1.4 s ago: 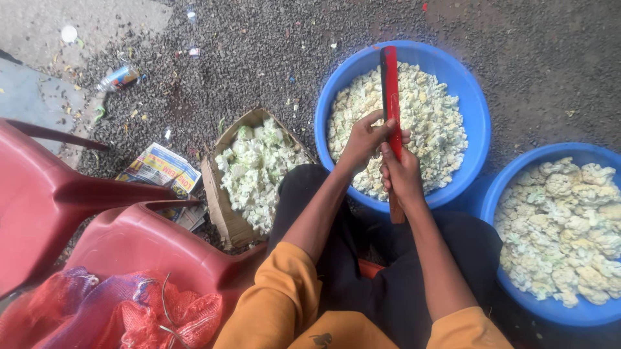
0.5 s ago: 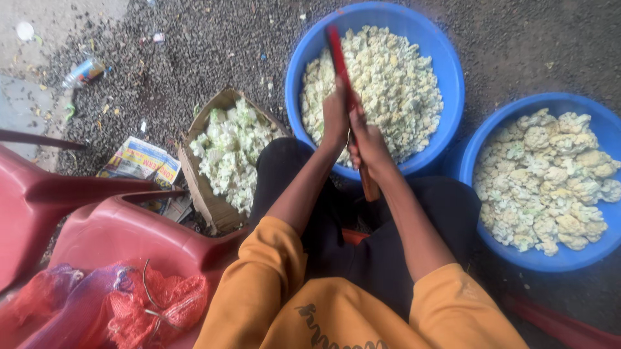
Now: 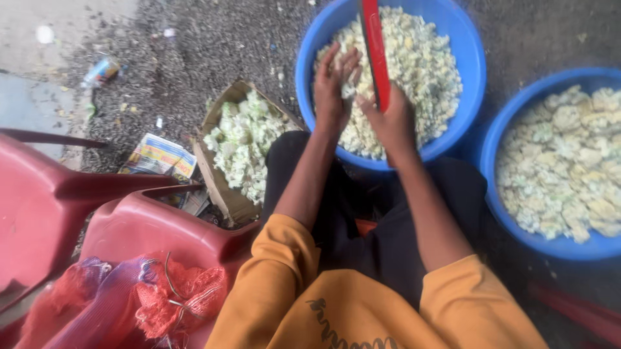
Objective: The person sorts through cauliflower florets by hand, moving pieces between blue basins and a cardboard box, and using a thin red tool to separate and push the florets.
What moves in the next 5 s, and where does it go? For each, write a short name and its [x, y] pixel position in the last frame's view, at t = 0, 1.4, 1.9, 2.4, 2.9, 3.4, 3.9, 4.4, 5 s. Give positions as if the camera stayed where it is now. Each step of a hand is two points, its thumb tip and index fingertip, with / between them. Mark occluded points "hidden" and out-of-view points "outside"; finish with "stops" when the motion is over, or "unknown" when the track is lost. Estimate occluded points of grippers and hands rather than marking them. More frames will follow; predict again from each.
long red knife with wooden handle: [379, 78] [372, 95] [397, 96] [382, 84] [402, 97] [374, 89] [402, 98] [393, 98] [381, 103]
small cauliflower floret: [347, 90] [383, 104] [384, 104] [384, 98] [382, 99] [386, 103] [383, 96] [383, 99] hidden
left hand: [338, 64]/[337, 45] [381, 109]/[386, 99] [381, 107]/[386, 95] [386, 105]/[386, 89] [384, 105]/[387, 89] [387, 109]/[389, 106] [383, 106]/[386, 80] [387, 106]/[389, 91] [383, 120]/[390, 106]
right hand: [353, 96]/[367, 93] [391, 121]/[393, 124] [392, 116]/[390, 121] [392, 119]/[394, 118] [399, 113]/[392, 118] [393, 121]/[397, 119] [397, 113]/[392, 119] [394, 117]/[393, 118] [389, 125]/[387, 124]

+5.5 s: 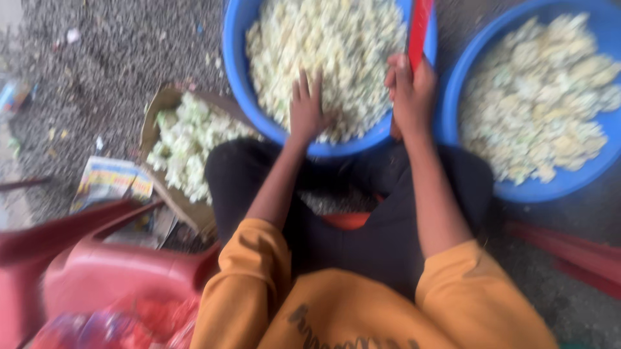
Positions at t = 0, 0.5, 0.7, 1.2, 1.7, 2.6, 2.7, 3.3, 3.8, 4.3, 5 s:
long red knife with wooden handle: [416, 44] [436, 30] [438, 27] [443, 14] [456, 19] [423, 9] [419, 6] [392, 32] [348, 48] [349, 52] [340, 60]
small cauliflower floret: hidden hidden hidden hidden hidden hidden hidden hidden [310, 58] [322, 54] [336, 69]
left hand: [339, 111]/[319, 66] [353, 43]/[362, 11] [361, 35]/[352, 10] [298, 31]/[305, 22] [280, 81]/[262, 64] outside [336, 14]/outside [315, 54]/[316, 38] [302, 57]/[308, 44] [317, 66]/[320, 37] [335, 71]/[336, 61]
right hand: [398, 58]/[389, 64] [414, 48]/[405, 49] [416, 44]/[407, 49] [419, 39]/[412, 39] [430, 39]/[421, 40] [406, 31]/[398, 33] [403, 28]/[397, 31] [381, 49]/[380, 55] [346, 71]/[343, 77] [347, 75]/[348, 80] [345, 85]/[346, 89]

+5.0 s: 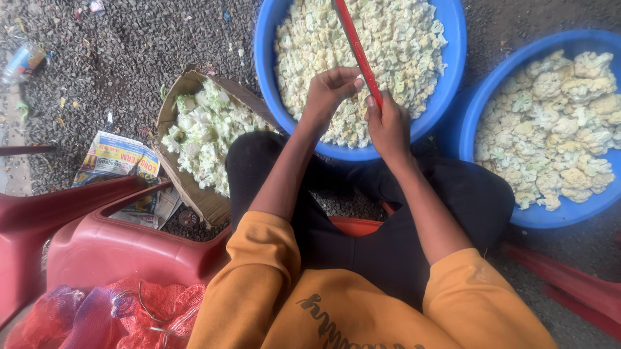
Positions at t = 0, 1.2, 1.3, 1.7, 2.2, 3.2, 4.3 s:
long red knife with wooden handle: [367, 74] [344, 53] [341, 47] [348, 41] [483, 101] [564, 142] [378, 57]
small cauliflower floret: [360, 81] [345, 77] [344, 73] [337, 72] hidden hidden hidden
large cauliflower floret: hidden hidden hidden hidden hidden [538, 91] [339, 69]
left hand: [360, 83]/[361, 73] [359, 81]/[358, 68] [358, 75]/[355, 64] [337, 59]/[329, 43] [379, 96]/[357, 68] [525, 93]/[550, 74] [317, 58]/[328, 49]
right hand: [369, 100]/[369, 103] [350, 84]/[348, 94] [347, 78]/[347, 87] [352, 74]/[359, 54] [466, 117]/[476, 112] [559, 135]/[556, 135] [350, 77]/[361, 65]

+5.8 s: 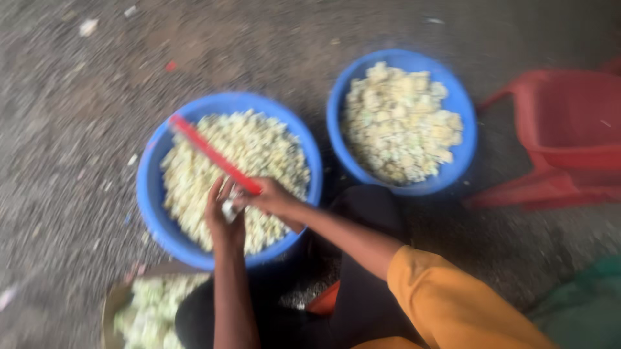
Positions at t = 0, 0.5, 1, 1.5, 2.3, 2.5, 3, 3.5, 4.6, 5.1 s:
long red knife with wooden handle: [233, 173] [233, 171] [249, 181] [264, 205] [255, 209] [235, 209] [193, 209] [221, 202] [261, 187] [264, 179]
large cauliflower floret: [231, 207] [234, 204] [233, 211] [245, 211] [255, 222] [256, 209] [216, 210] [204, 214] [235, 207] [251, 201]
left hand: [214, 200]/[219, 180] [223, 190]/[227, 181] [218, 197]/[219, 191] [227, 207]/[231, 191] [245, 189]/[255, 195] [228, 189]/[243, 199] [159, 217]/[206, 196] [192, 214]/[183, 201] [245, 205]/[234, 190] [254, 209]/[243, 190]
right hand: [237, 201]/[238, 192] [240, 204]/[243, 194] [256, 196]/[254, 194] [276, 226]/[275, 229] [268, 227]/[274, 236] [258, 223]/[269, 244] [227, 209]/[246, 240] [216, 228]/[228, 221] [259, 210]/[267, 198] [259, 204]/[260, 195]

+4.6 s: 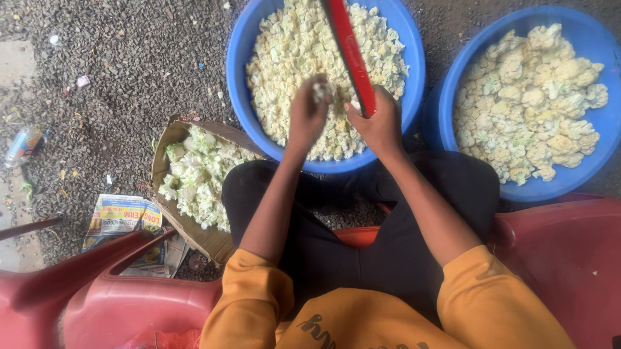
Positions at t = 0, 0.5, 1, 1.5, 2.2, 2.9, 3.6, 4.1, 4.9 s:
long red knife with wooden handle: [361, 82] [370, 75] [356, 80] [345, 92] [327, 85] [354, 67] [339, 81] [335, 85] [359, 72]
large cauliflower floret: [321, 92] [342, 94] [332, 90] [332, 89] [333, 100] [326, 93] [329, 95] [331, 105] [332, 99]
left hand: [332, 95]/[330, 73] [343, 104]/[339, 78] [336, 98]/[327, 74] [339, 96]/[333, 78] [340, 104]/[339, 91] [334, 98]/[339, 83] [338, 98]/[341, 85] [343, 109]/[348, 104] [332, 99]/[338, 90]
right hand: [346, 107]/[360, 99] [351, 100]/[355, 91] [344, 108]/[355, 103] [352, 105]/[353, 103] [349, 106]/[348, 106] [356, 95]/[348, 98] [347, 104]/[344, 112] [342, 111]/[339, 115] [342, 101]/[349, 91]

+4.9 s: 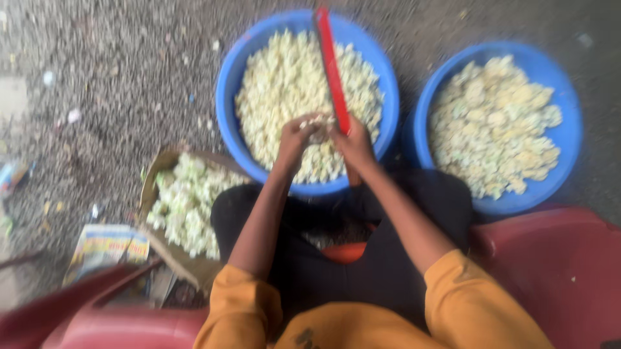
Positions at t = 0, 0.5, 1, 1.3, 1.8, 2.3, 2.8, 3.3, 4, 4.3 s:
long red knife with wooden handle: [339, 102] [350, 99] [325, 105] [322, 103] [344, 104] [328, 110] [327, 107] [302, 124] [301, 136] [287, 124]
left hand: [315, 126]/[320, 118] [324, 126]/[328, 117] [321, 123]/[323, 114] [325, 126]/[327, 121] [308, 118]/[313, 102] [314, 123]/[303, 88] [326, 126]/[314, 97] [306, 110]/[319, 124] [281, 111]/[308, 129] [258, 120]/[290, 114]
right hand: [325, 127]/[331, 118] [339, 120]/[339, 118] [332, 131]/[334, 136] [332, 130]/[338, 130] [343, 121]/[336, 124] [329, 130]/[327, 141] [323, 122]/[321, 135] [307, 138]/[306, 145] [316, 140]/[317, 172] [300, 142]/[295, 158]

